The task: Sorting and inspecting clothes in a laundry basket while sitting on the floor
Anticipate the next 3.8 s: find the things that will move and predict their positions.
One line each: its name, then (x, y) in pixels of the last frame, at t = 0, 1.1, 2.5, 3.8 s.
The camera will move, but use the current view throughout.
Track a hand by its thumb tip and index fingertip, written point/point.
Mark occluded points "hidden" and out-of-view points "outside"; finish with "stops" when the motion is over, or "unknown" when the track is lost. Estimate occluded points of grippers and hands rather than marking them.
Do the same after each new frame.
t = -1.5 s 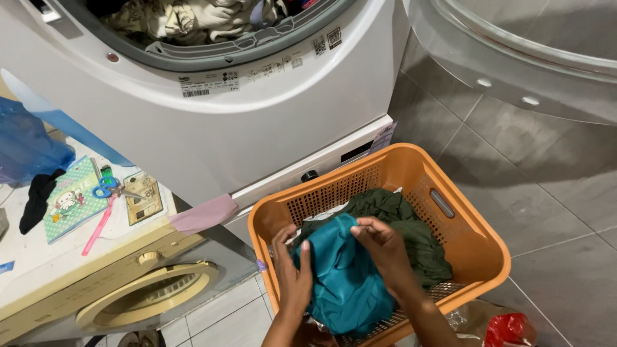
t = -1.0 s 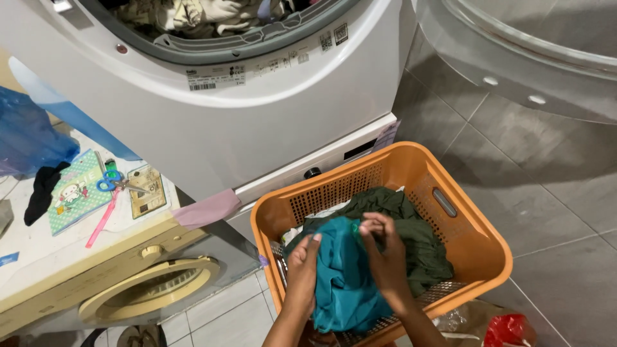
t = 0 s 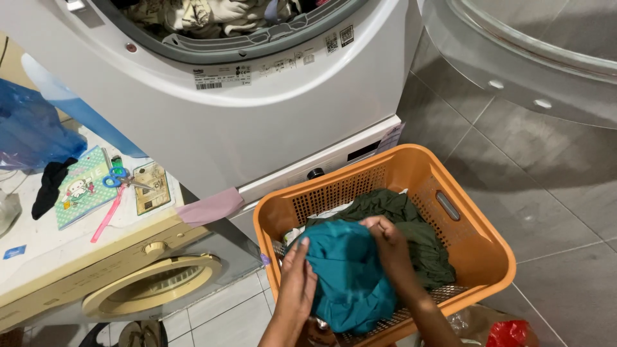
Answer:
teal garment with green satin lining: (349, 275) (351, 267) (357, 264) (364, 255)
left hand: (308, 241)/(317, 240) (321, 240)/(309, 228) (348, 246)/(345, 230) (345, 306)/(336, 275)
right hand: (370, 227)/(361, 228) (365, 211)/(354, 214) (384, 216)/(371, 214) (356, 278)/(363, 244)

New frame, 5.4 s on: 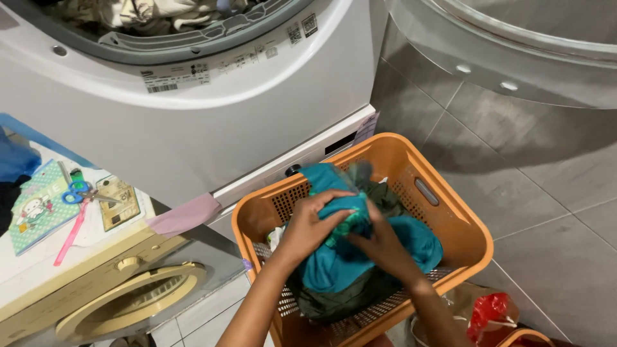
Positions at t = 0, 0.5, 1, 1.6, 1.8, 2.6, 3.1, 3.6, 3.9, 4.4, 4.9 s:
teal garment with green satin lining: (357, 236) (399, 214) (464, 214) (331, 259) (324, 275) (336, 267) (321, 268) (323, 256) (324, 256) (315, 268) (316, 272)
left hand: (350, 214)/(352, 194) (372, 282)/(376, 273) (375, 236)/(387, 220) (305, 228)/(309, 224) (285, 245)/(291, 238) (301, 258)/(306, 242) (273, 236)/(288, 240) (316, 255)/(251, 232) (291, 251)/(297, 272) (278, 236)/(295, 235) (271, 247)/(250, 223)
right hand: (344, 240)/(355, 197) (411, 187)/(406, 193) (489, 185)/(497, 180) (333, 227)/(328, 198) (325, 214)/(318, 217) (335, 219)/(339, 234) (322, 294)/(335, 240) (339, 220)/(330, 228) (355, 203)/(352, 221) (317, 260)/(317, 246) (347, 233)/(344, 235)

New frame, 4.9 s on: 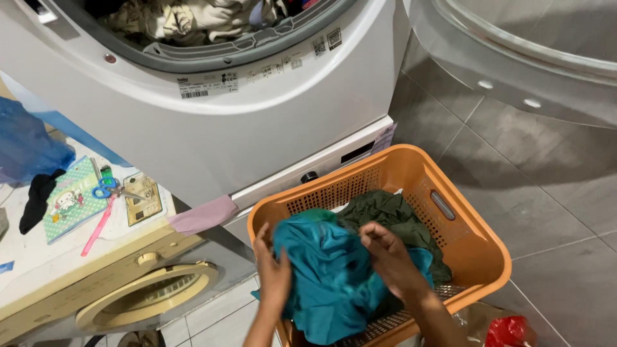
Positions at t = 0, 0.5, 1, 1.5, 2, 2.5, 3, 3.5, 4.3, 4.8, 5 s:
teal garment with green satin lining: (330, 275) (344, 277) (341, 263) (347, 269) (351, 265) (355, 272) (341, 269) (359, 265) (344, 267) (362, 259) (360, 257)
left hand: (287, 248)/(268, 224) (332, 266)/(328, 249) (303, 236)/(320, 232) (315, 238)/(325, 245) (330, 270)/(330, 232) (329, 245)/(339, 236) (308, 235)/(319, 235) (326, 242)/(322, 231) (318, 231)/(329, 234) (345, 260)/(341, 242) (355, 257)/(330, 218)
right hand: (362, 239)/(359, 240) (364, 240)/(359, 242) (386, 224)/(383, 217) (369, 242)/(370, 237) (372, 229)/(379, 235) (377, 222)/(375, 221) (341, 258)/(345, 244) (388, 220)/(381, 231) (339, 256)/(355, 230) (392, 213)/(381, 215) (391, 216)/(380, 212)

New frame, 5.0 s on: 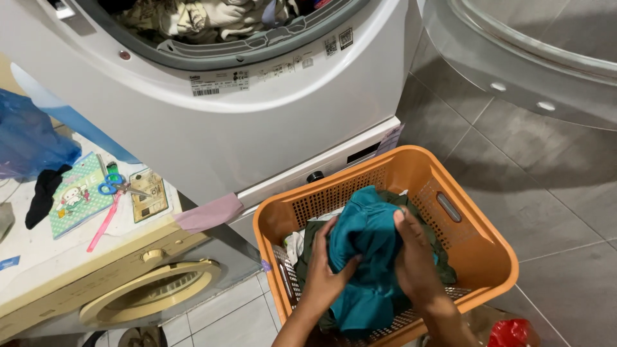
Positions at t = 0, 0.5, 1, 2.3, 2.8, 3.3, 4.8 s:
teal garment with green satin lining: (366, 258) (360, 261) (353, 273) (349, 266) (356, 274) (355, 272) (374, 268)
left hand: (361, 258)/(336, 218) (318, 220)/(337, 217) (311, 227)/(322, 229) (308, 239)/(296, 226) (312, 238)/(321, 239) (329, 241)/(339, 241) (325, 212)/(331, 196)
right hand: (398, 217)/(387, 213) (404, 224)/(404, 211) (381, 242)/(369, 227) (356, 225)/(352, 234) (371, 234)/(364, 231) (355, 259)/(362, 254) (430, 230)/(418, 218)

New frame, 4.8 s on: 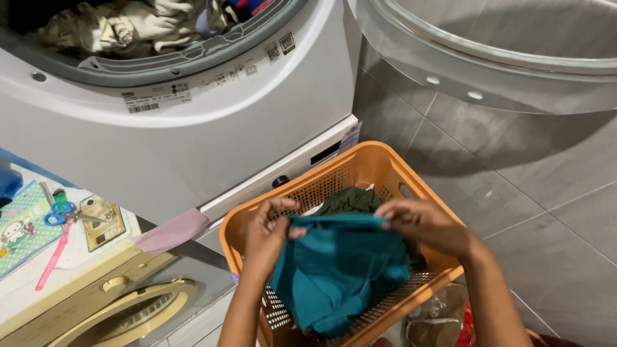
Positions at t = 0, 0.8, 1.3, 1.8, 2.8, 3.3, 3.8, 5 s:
teal garment with green satin lining: (337, 270) (345, 256) (337, 235) (377, 221) (402, 186) (327, 258) (336, 249) (306, 131)
blue garment with red plaid trim: (251, 5) (251, 5) (251, 5) (251, 5) (251, 5) (251, 5) (251, 5) outside
left hand: (284, 219)/(290, 202) (299, 275)/(298, 269) (323, 260)/(287, 243) (295, 212)/(301, 201) (304, 167)/(307, 156) (234, 217)/(248, 203) (314, 236)/(308, 204) (251, 48)/(235, 24)
right hand: (388, 225)/(375, 215) (315, 277)/(309, 264) (389, 197)/(378, 185) (449, 217)/(451, 187) (465, 188)/(467, 165) (301, 328)/(293, 308) (384, 271)/(407, 249) (259, 12)/outside

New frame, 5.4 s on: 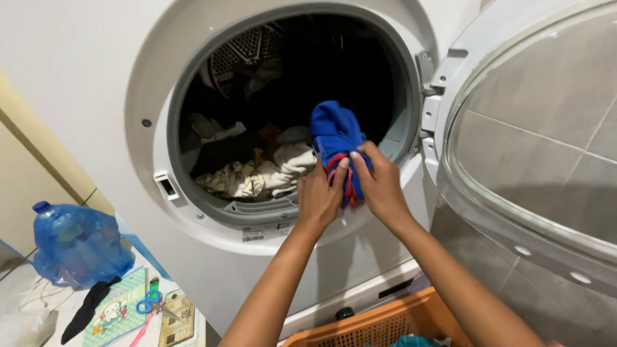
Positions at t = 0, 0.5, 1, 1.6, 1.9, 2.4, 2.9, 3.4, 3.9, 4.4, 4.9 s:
blue garment with red plaid trim: (339, 149) outside outside outside outside outside outside outside outside outside outside
left hand: (352, 160)/(334, 162) (343, 327)/outside outside/(295, 331) outside (318, 336)/(331, 332) (339, 336)/(344, 325) outside/(348, 326) (340, 344)/(345, 321) outside/(338, 346) outside outside
right hand: (353, 156)/(352, 156) (407, 336)/(398, 342) outside outside/(409, 328) (405, 345)/(399, 327) outside outside outside outside outside outside

